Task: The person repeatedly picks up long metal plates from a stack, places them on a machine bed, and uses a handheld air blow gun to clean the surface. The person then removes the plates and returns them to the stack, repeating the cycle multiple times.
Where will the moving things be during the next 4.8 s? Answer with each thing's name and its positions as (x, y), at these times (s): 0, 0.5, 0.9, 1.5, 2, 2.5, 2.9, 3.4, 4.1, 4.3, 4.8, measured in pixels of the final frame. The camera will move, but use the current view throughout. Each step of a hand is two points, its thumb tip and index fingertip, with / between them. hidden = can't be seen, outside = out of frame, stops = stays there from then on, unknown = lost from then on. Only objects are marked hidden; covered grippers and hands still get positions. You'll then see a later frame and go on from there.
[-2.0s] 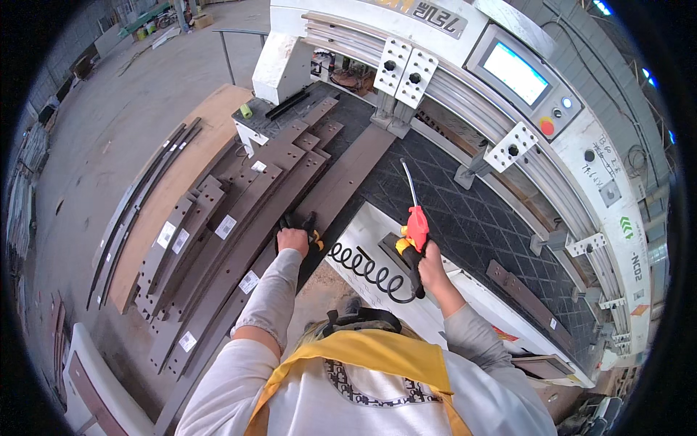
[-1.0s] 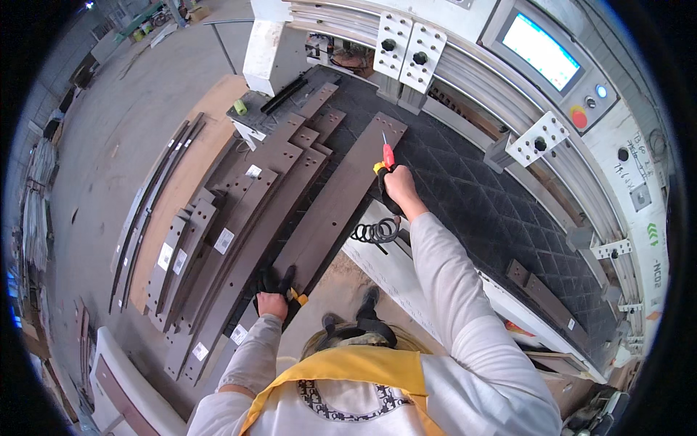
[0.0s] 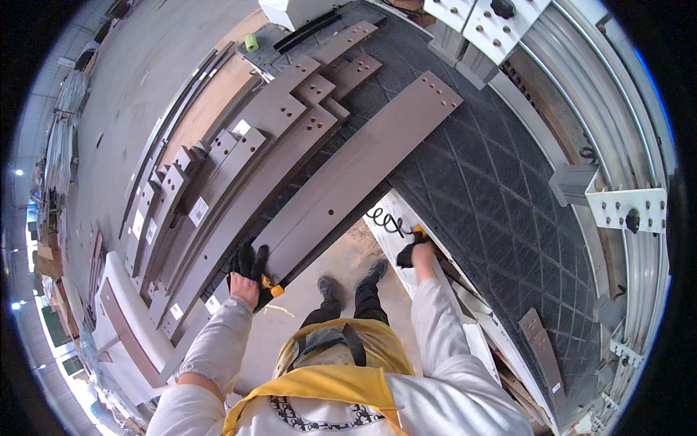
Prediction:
medium brown drilled plate: (343, 202) (363, 198) (310, 255) (265, 280) (264, 265) (301, 230) (284, 212) (245, 206) (259, 204) (272, 190) (265, 241)
brown plate with clustered holes: (543, 354) (543, 354) (543, 354) (543, 354) (543, 354) (543, 354) (543, 354) (547, 342) (543, 347) (532, 346) (384, 345)
left hand: (266, 281)/(262, 250) (286, 309)/(282, 312) (264, 319)/(255, 299) (215, 323)/(205, 305) (217, 328)/(201, 306) (228, 319)/(217, 302) (213, 289)/(211, 280) (169, 306)/(158, 298) (203, 304)/(201, 301) (204, 299)/(203, 294) (261, 317)/(269, 311)
right hand: (420, 243)/(419, 238) (330, 261)/(333, 259) (337, 233)/(329, 229) (276, 276)/(272, 275) (260, 268)/(261, 268) (282, 253)/(282, 251) (413, 310)/(421, 304) (542, 329)/(547, 324) (541, 330)/(543, 325) (522, 317)/(523, 313) (355, 313)/(356, 309)

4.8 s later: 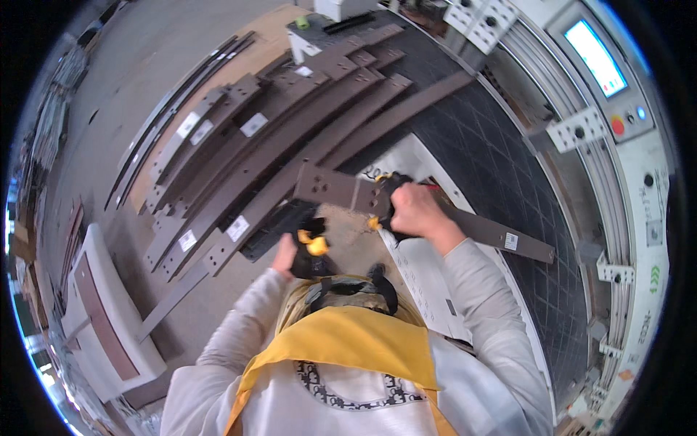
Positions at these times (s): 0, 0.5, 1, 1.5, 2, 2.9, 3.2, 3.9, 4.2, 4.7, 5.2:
long narrow brown drilled plate: (242, 231) (242, 231) (242, 231) (242, 231) (225, 236) (212, 314) (188, 347) (135, 317) (127, 286) (120, 236) (143, 159)
brown plate with clustered holes: (436, 215) (252, 249) (233, 205) (246, 207) (257, 212) (225, 297) (199, 339) (126, 312) (121, 279) (118, 229) (150, 150)
left hand: (294, 233)/(300, 231) (217, 272)/(222, 264) (197, 288)/(206, 288) (248, 239)/(246, 238) (233, 255)/(217, 279) (206, 322)/(209, 312) (189, 355)/(191, 339) (129, 345)/(132, 337) (129, 331)/(133, 326) (107, 273)/(112, 271) (132, 191)/(139, 191)
right hand: (399, 209)/(399, 206) (403, 217)/(401, 210) (329, 157)/(329, 156) (336, 154)/(333, 153) (337, 150)/(335, 150) (295, 229)/(293, 227) (236, 305)/(239, 302) (127, 303)/(134, 293) (112, 276)/(118, 265) (117, 218)/(122, 217) (156, 132)/(160, 135)

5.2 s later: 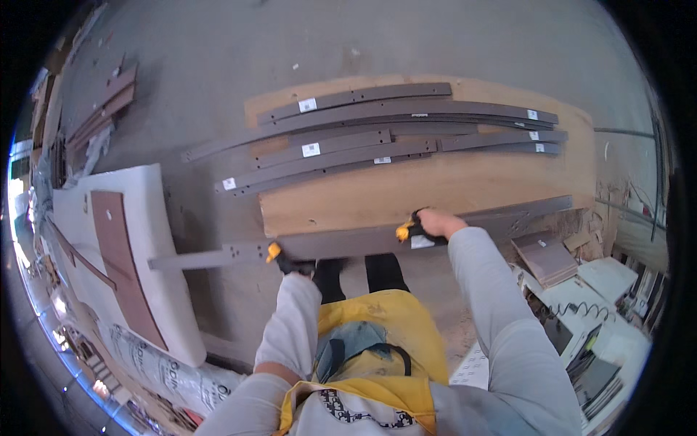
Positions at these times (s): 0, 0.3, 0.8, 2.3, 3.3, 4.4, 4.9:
long narrow brown drilled plate: (365, 242) (390, 202) (393, 198) (381, 196) (404, 200) (417, 106) (426, 101)
brown plate with clustered holes: (387, 238) (411, 205) (408, 203) (398, 197) (384, 163) stops
left hand: (297, 254)/(306, 255) (333, 204)/(339, 208) (344, 217)/(348, 190) (323, 200)/(334, 175) (321, 218)/(326, 201) (331, 126)/(337, 104) (407, 245)/(411, 248)
right hand: (422, 223)/(418, 221) (439, 181)/(436, 181) (439, 200)/(439, 200) (434, 190)/(433, 185) (423, 198)/(424, 198) (435, 126)/(435, 125) (464, 280)/(473, 269)

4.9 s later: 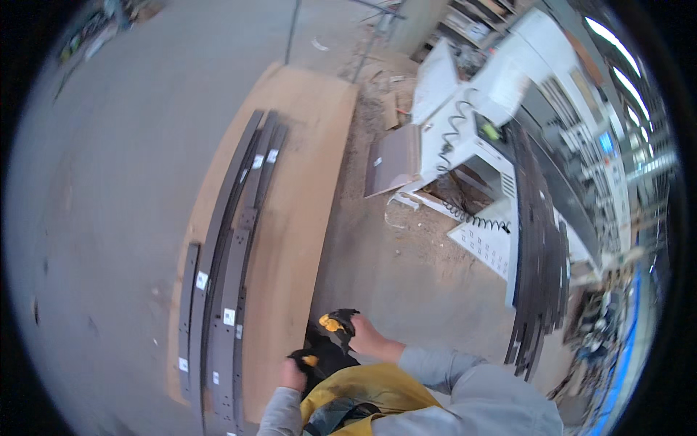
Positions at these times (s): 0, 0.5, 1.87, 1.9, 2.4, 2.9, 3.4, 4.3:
red air blow gun with coiled hose: hidden hidden (556, 227) (556, 227) (529, 212) (518, 210) (538, 219) (538, 387)
left hand: (302, 358)/(308, 353) (454, 428)/(466, 417) (538, 290)/(537, 288) (536, 291)/(535, 288) (513, 352)/(493, 354) (510, 360)/(492, 364) (541, 298)/(543, 283) outside
right hand: (343, 330)/(336, 318) (472, 383)/(457, 383) (554, 263)/(553, 259) (551, 258)/(550, 254) (520, 217)/(519, 217) (511, 211)/(509, 209) (532, 219)/(528, 217) (532, 380)/(528, 375)

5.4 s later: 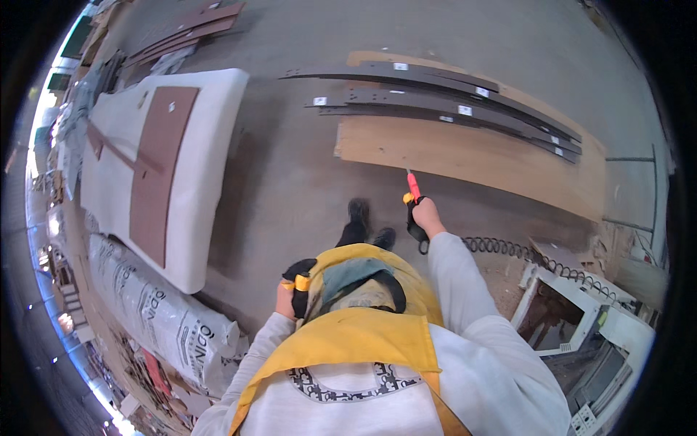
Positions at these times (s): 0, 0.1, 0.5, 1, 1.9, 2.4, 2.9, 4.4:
red air blow gun with coiled hose: (413, 185) (440, 175) (508, 178) (569, 185) (581, 140) (570, 130) (543, 104) (451, 83)
left hand: (308, 276)/(311, 266) (311, 247)/(315, 238) (371, 123)/(376, 121) (492, 108)/(492, 108) (517, 105)/(518, 100) (521, 119)/(519, 112) (509, 128)/(506, 119) (382, 105)/(382, 107)
right hand: (412, 203)/(415, 204) (434, 192)/(437, 194) (499, 192)/(500, 198) (555, 195)/(554, 203) (573, 153)/(572, 155) (558, 144)/(557, 147) (537, 117)/(537, 122) (451, 112)/(452, 116)

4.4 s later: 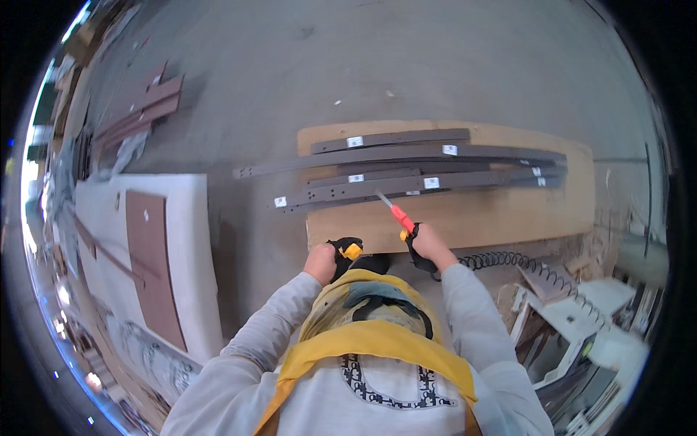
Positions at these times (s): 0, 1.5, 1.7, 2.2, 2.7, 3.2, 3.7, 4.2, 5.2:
red air blow gun with coiled hose: (402, 218) outside outside outside outside outside outside outside (497, 405)
left hand: (332, 256)/(333, 255) (496, 418)/(499, 417) (495, 415)/(501, 414) (496, 411)/(506, 409) (481, 413)/(490, 411) (484, 410)/(486, 407) (504, 410)/(508, 403) (495, 385)/(493, 382) (498, 411)/(493, 411)
right hand: (407, 236)/(409, 234) outside outside outside outside outside outside outside (493, 407)/(494, 405)

